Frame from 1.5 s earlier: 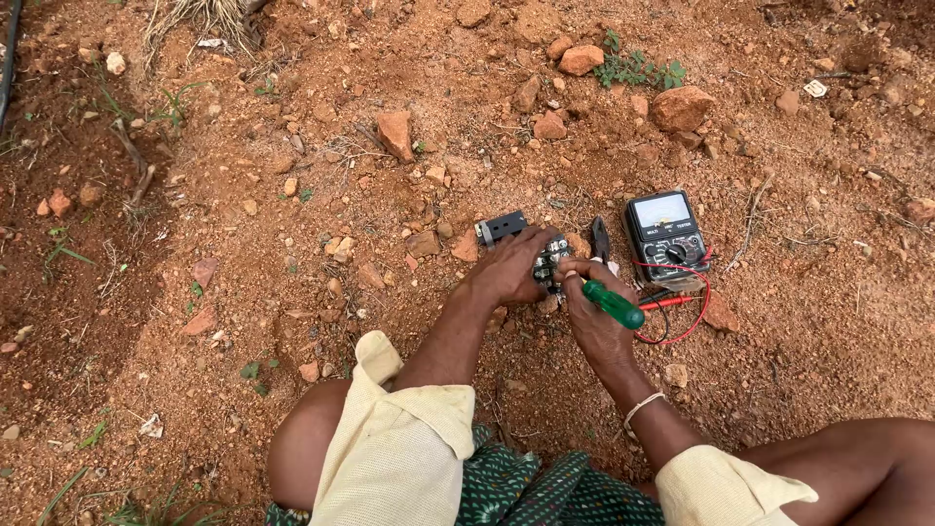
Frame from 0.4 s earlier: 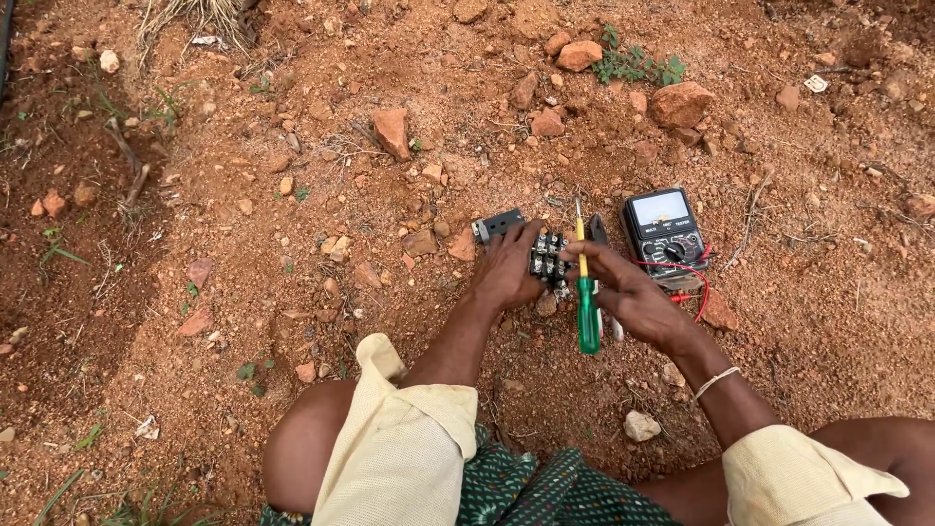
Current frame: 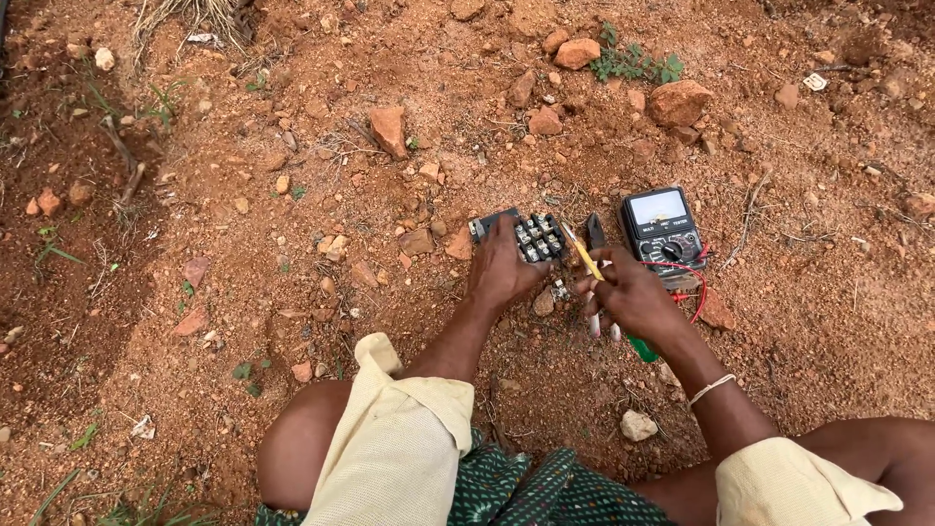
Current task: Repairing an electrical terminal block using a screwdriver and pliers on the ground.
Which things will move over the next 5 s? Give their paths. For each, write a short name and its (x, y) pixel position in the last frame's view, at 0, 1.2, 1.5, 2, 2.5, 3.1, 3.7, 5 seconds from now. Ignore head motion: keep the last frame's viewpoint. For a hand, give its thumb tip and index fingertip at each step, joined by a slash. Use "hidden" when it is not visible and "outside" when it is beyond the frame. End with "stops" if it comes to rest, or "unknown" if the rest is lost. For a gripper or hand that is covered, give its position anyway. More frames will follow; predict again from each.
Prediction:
green-handled screwdriver: (599, 276) (566, 277) (566, 279) (561, 274) (562, 275) (563, 278) (562, 275) (549, 266)
right hand: (595, 282)/(591, 262) (595, 295)/(583, 261) (596, 291)/(581, 265) (589, 284)/(572, 268) (586, 288)/(578, 266) (587, 289)/(571, 283) (586, 290)/(579, 260) (591, 297)/(561, 268)

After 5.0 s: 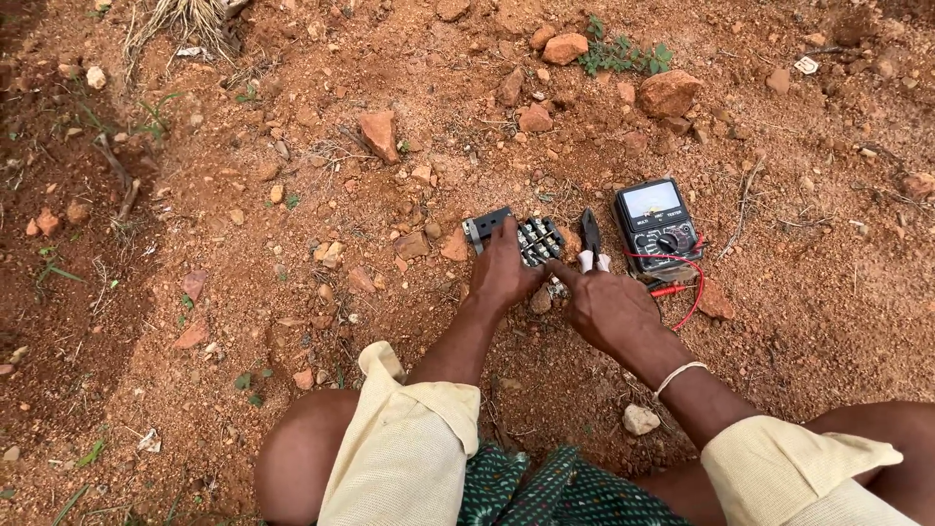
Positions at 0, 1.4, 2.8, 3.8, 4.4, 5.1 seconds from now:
green-handled screwdriver: (544, 262) (657, 337) (658, 334) (538, 264) (534, 266) (531, 268)

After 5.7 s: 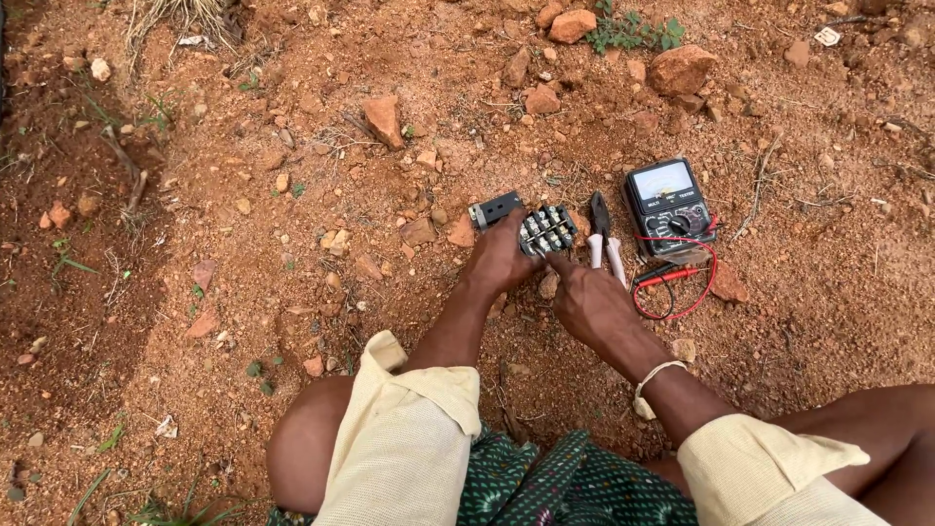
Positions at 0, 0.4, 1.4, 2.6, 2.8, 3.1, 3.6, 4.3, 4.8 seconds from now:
left hand: (546, 261)/(521, 213) (546, 259)/(522, 212) (548, 261)/(521, 210) (543, 264)/(524, 217) (540, 265)/(522, 215) (531, 262)/(520, 214) (531, 265)/(520, 216) (536, 266)/(523, 217) (556, 278)/(531, 202)
right hand: (575, 285)/(551, 256) (576, 285)/(555, 253) (578, 280)/(560, 252) (577, 281)/(556, 259) (577, 285)/(558, 268) (570, 276)/(555, 258) (578, 286)/(554, 255) (578, 285)/(561, 262) (585, 278)/(574, 253)

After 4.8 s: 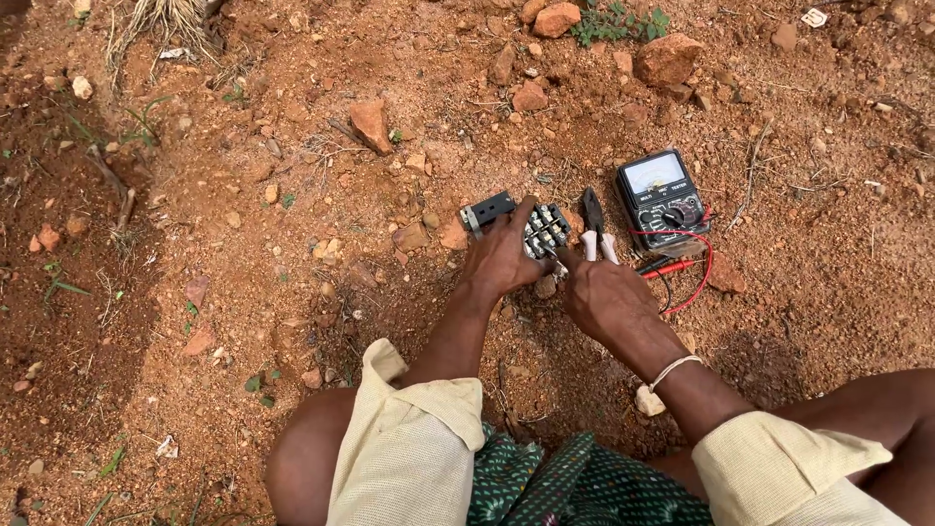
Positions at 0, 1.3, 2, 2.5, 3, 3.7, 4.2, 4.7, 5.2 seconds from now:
left hand: (553, 273)/(526, 196) (540, 262)/(531, 196) (536, 258)/(539, 197) (530, 255)/(542, 198) (540, 258)/(542, 200) (546, 259)/(542, 199) (549, 256)/(539, 197) stops

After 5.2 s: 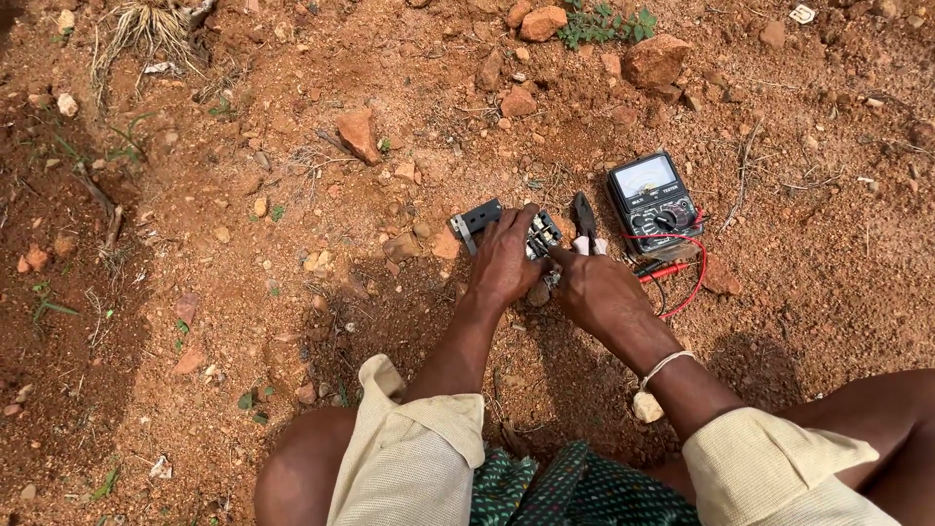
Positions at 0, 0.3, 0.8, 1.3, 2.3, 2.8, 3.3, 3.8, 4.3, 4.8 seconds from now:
green-handled screwdriver: (545, 247) (547, 251) (567, 252) (561, 241) (567, 258) (588, 263) (587, 253) (577, 263) (573, 263) (573, 253)
black terminal block with metal contacts: (541, 235) (540, 237) (540, 236) (541, 235) (542, 237) (539, 255) (534, 250) stops
left hand: (548, 265)/(531, 204) (555, 266)/(532, 206) (558, 258)/(533, 207) (558, 256)/(533, 205) (555, 269)/(522, 210) (491, 267)/(555, 231) (539, 287)/(504, 214) (522, 285)/(536, 204) (521, 283)/(539, 207) (533, 287)/(536, 205)
right hand: (581, 271)/(557, 254) (574, 277)/(558, 257) (593, 267)/(577, 250) (584, 265)/(566, 248) (598, 273)/(574, 251) (597, 271)/(583, 259) (613, 252)/(591, 247) (597, 259)/(572, 255) (599, 262)/(576, 252) (605, 254)/(577, 248)

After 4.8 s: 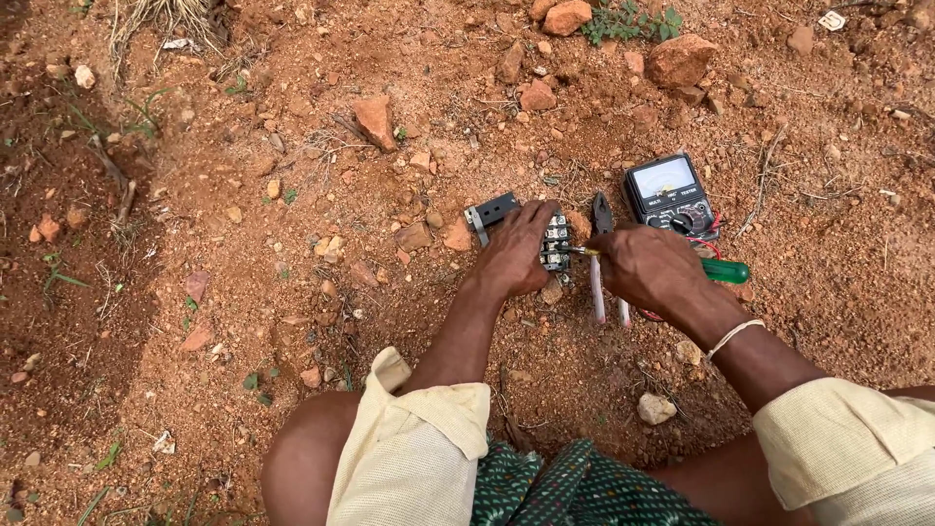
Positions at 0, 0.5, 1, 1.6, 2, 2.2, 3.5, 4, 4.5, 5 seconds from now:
green-handled screwdriver: (589, 251) (589, 249) (695, 266) (697, 258) (589, 252) (589, 241) (584, 243) (592, 244) (705, 237) (702, 224)
right hand: (621, 254)/(593, 247) (617, 242)/(596, 246) (609, 259)/(585, 241) (611, 248)/(585, 243) (615, 250)/(591, 244) (621, 242)/(592, 238) (616, 248)/(577, 237) (613, 252)/(579, 244) (616, 234)/(587, 232) (611, 230)/(578, 230)

